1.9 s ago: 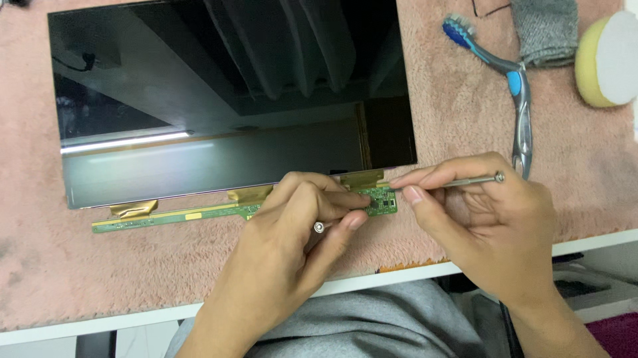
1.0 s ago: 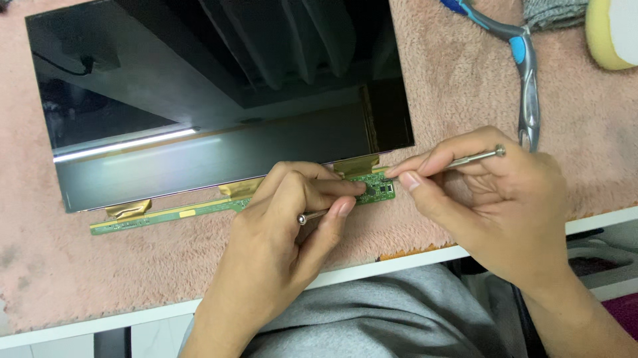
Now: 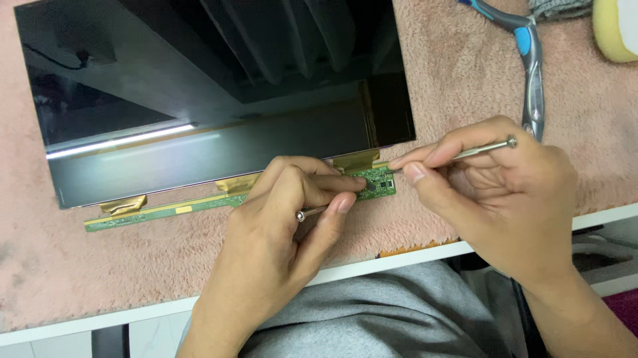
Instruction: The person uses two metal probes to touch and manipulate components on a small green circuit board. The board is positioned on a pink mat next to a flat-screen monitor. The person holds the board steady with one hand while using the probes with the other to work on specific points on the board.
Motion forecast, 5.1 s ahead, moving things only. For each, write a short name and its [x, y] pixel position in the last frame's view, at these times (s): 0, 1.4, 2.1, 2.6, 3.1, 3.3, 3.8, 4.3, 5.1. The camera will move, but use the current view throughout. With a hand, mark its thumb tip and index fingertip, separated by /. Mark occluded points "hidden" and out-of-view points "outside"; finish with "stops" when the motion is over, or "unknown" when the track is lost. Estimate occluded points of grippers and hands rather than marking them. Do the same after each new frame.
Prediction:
slim silver metal probe: [456, 157] [454, 156] [456, 160] [461, 156] [455, 161] [460, 159] [453, 162] [453, 159] [459, 171]
slim silver metal probe: [320, 209] [336, 180] [341, 186] [339, 191] [342, 189] [335, 191] [340, 191] [339, 190] [332, 215]
left hand: [347, 203]/[323, 216] [358, 182]/[353, 179] [364, 182]/[360, 182] [366, 188]/[360, 193] [367, 188]/[361, 191] [361, 189]/[355, 190] [365, 191]/[358, 194] [363, 188]/[357, 193] [356, 213]/[343, 214]

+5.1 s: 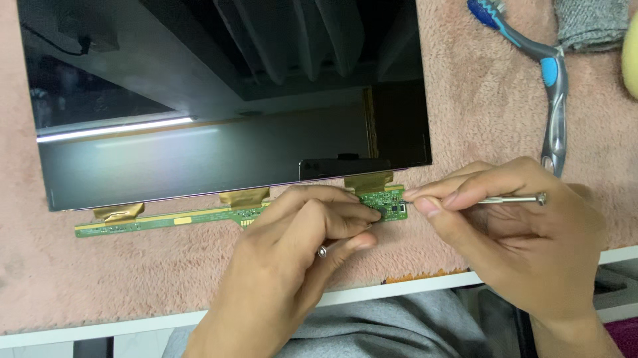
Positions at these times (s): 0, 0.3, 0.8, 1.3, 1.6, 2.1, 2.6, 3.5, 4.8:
slim silver metal probe: [341, 240] [340, 239] [341, 235] [342, 227] [343, 227] [343, 227] [343, 227] [342, 227] [347, 222]
left hand: [368, 240]/[352, 239] [368, 239]/[349, 236] [366, 237]/[356, 233] [368, 231]/[358, 226] [370, 232]/[360, 226] [369, 231]/[360, 224] [369, 232]/[357, 225] [369, 230]/[359, 223] [374, 225]/[365, 222]

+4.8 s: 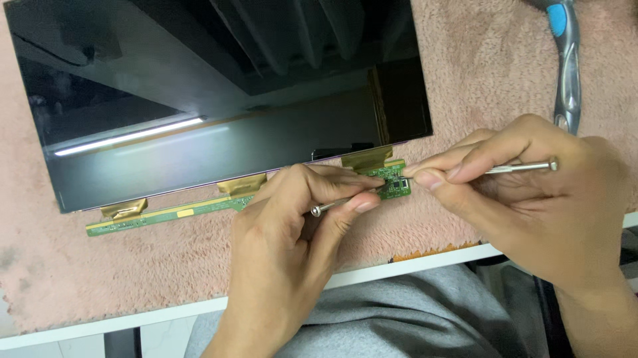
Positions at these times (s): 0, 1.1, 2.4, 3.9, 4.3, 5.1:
slim silver metal probe: [481, 171] [494, 167] [480, 174] [474, 173] stops
left hand: [370, 201]/[361, 200] [376, 200]/[372, 199] [379, 201]/[371, 209] [372, 204]/[360, 209] [371, 201]/[363, 204] [368, 201]/[364, 203]

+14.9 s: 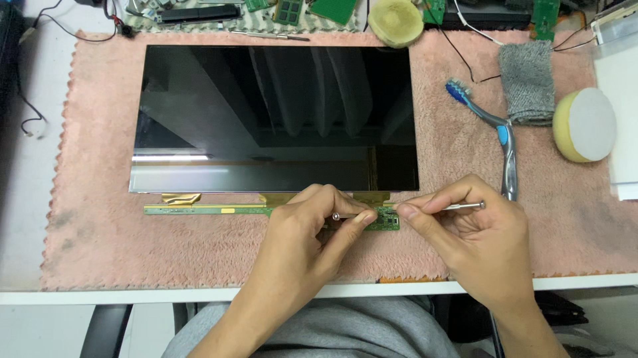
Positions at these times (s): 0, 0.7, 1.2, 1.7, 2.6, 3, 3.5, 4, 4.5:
left hand: [368, 218]/[359, 225] [369, 217]/[361, 223] [369, 217]/[361, 222] [369, 214]/[364, 214] [370, 214]/[366, 213] [372, 213]/[367, 213] [372, 212]/[367, 211] [375, 210]/[371, 212] [373, 213]/[362, 220]
right hand: [407, 212]/[428, 214] [407, 212]/[429, 210] [408, 209]/[431, 210] [407, 203]/[430, 200] [403, 199]/[425, 203] [402, 199]/[425, 202] [400, 200]/[424, 205] [397, 205]/[419, 208] [402, 203]/[421, 207]

